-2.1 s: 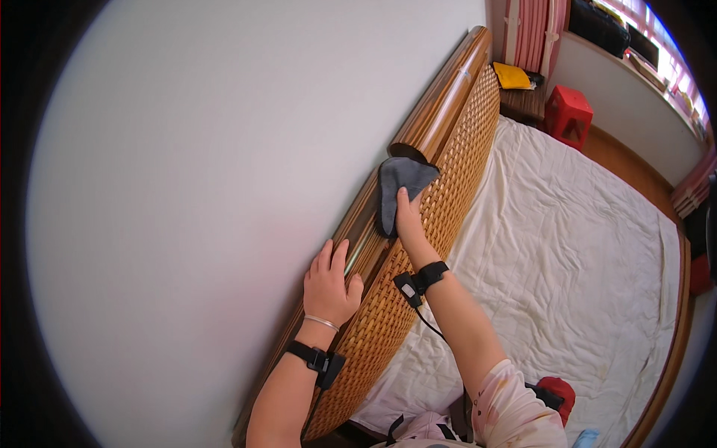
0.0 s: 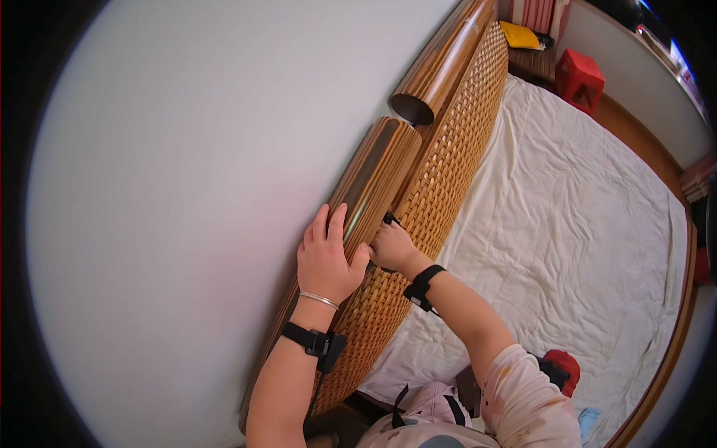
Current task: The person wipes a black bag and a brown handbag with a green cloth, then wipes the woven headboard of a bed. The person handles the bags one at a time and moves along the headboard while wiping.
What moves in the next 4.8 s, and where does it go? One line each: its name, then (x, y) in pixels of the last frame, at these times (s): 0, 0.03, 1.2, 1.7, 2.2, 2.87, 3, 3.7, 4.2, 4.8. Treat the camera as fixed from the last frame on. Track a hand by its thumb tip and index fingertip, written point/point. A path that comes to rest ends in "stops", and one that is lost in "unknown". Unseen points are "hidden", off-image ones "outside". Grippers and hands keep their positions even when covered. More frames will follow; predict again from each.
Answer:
green and gray cloth: (389, 224) (389, 223) (408, 196) (409, 216) (407, 278) (389, 255) (373, 259) (352, 304) (382, 250) (320, 381)
right hand: (361, 253)/(360, 234) (362, 250)/(360, 233) (393, 195)/(411, 177) (402, 213)/(413, 203) (416, 264)/(404, 258) (376, 253)/(384, 232) (360, 275)/(357, 259) (326, 325)/(323, 308) (345, 271)/(349, 247) (312, 361)/(308, 351)

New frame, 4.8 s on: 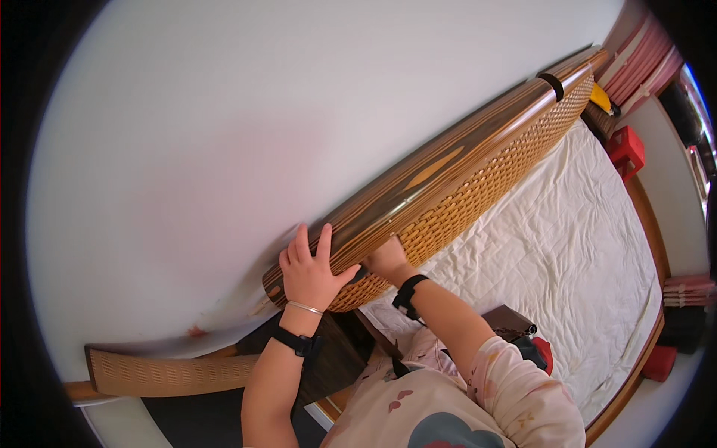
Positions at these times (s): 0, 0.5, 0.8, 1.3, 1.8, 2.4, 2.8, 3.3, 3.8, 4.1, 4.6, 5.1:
green and gray cloth: (361, 272) (398, 253) (392, 252) (380, 250) (303, 293) (309, 284) (346, 301) (348, 301) (352, 288) (370, 273) (344, 288) (348, 290)
left hand: (351, 263)/(327, 222) (365, 258)/(341, 218) (366, 258)/(344, 218) (347, 276)/(333, 248) (316, 326)/(307, 315) (328, 311)/(308, 295) (353, 314)/(340, 306) (352, 320)/(336, 307) (323, 279)/(311, 264) (319, 276)/(309, 260) (320, 273)/(309, 259) (318, 267)/(307, 255)
right hand: (365, 245)/(363, 234) (394, 224)/(399, 201) (361, 261)/(364, 246) (350, 258)/(359, 241) (308, 300)/(304, 286) (325, 308)/(311, 294) (353, 314)/(343, 304) (348, 312)/(350, 297) (331, 301)/(337, 283) (359, 274)/(371, 256) (329, 294)/(337, 279) (335, 286)/(357, 276)

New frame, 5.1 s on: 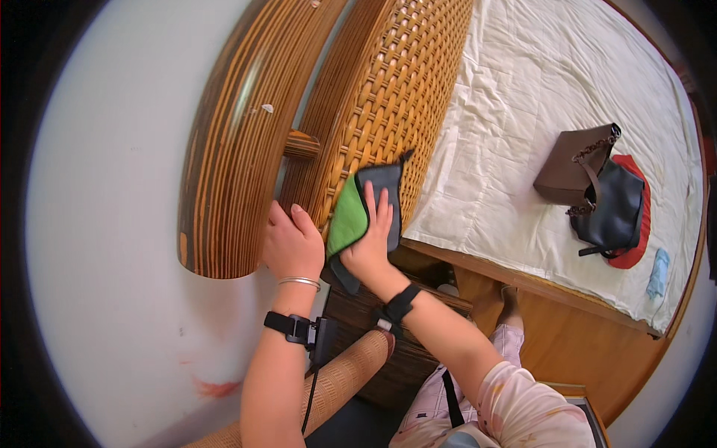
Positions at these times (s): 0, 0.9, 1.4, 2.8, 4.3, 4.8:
green and gray cloth: (365, 215) (362, 205) (377, 226) (383, 146) (420, 157) (426, 147)
left hand: (296, 203)/(277, 202) (276, 207)/(256, 206) unknown
right hand: (346, 223)/(364, 187) (342, 212)/(356, 187) (396, 207)/(383, 198) (357, 135)/(364, 103) (402, 170)/(410, 143) (425, 130)/(437, 118)

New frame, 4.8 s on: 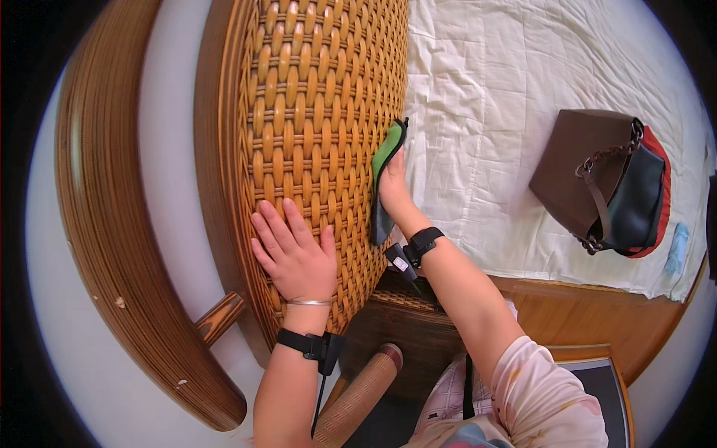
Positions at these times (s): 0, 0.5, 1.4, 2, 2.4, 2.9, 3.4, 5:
green and gray cloth: (385, 177) (384, 272) (379, 253) (368, 170) (341, 71) (321, 144) (318, 93) (390, 173)
right hand: (379, 158)/(393, 134) (373, 262)/(380, 246) (363, 244)/(377, 226) (339, 212)/(336, 176) (315, 94)/(320, 52) (318, 188)/(292, 162) (302, 146)/(282, 104) (372, 186)/(395, 149)

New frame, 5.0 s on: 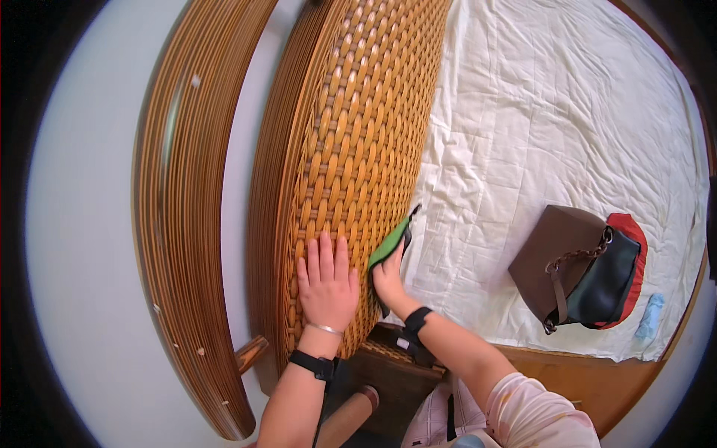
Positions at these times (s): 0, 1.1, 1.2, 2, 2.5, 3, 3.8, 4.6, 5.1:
green and gray cloth: (390, 250) (382, 105) (380, 101) (412, 220) (398, 219) (387, 77) (390, 35) outside outside
left hand: (349, 268)/(337, 236) (363, 196)/(355, 160) (362, 195)/(354, 158) (372, 182)/(361, 142) (364, 192)/(349, 151) (370, 204)/(356, 165) (373, 157)/(366, 118) (382, 122)/(372, 86) (386, 120)/(375, 86)
right hand: (373, 258)/(396, 230) (362, 130)/(366, 91) (359, 122)/(363, 83) (401, 207)/(416, 192) (375, 220)/(396, 196) (366, 98)/(372, 67) (353, 52)/(367, 20) (341, 10)/outside outside

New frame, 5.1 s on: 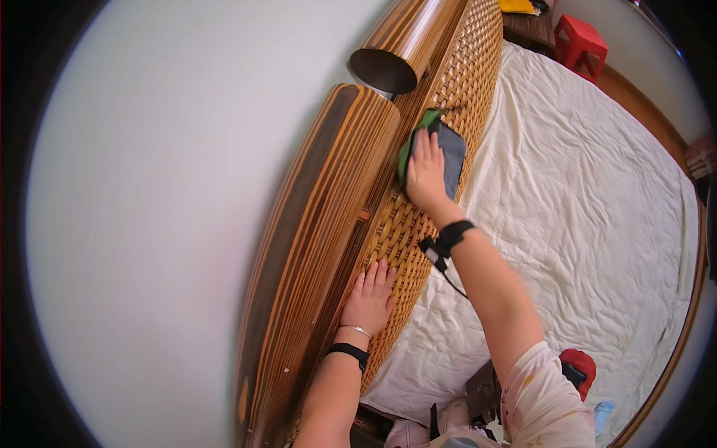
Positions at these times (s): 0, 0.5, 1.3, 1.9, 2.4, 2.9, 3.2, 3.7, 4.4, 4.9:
green and gray cloth: (431, 156) (412, 219) (421, 228) (427, 262) (440, 190) (418, 202) (440, 165) (420, 281) (426, 253) (424, 274)
right hand: (404, 155)/(421, 130) (387, 234)/(396, 215) (404, 233)/(418, 212) (414, 261)/(431, 245) (427, 184)/(439, 163) (392, 217)/(398, 190) (418, 157)/(439, 136) (415, 267)/(432, 250) (451, 241)/(439, 233) (404, 275)/(419, 260)

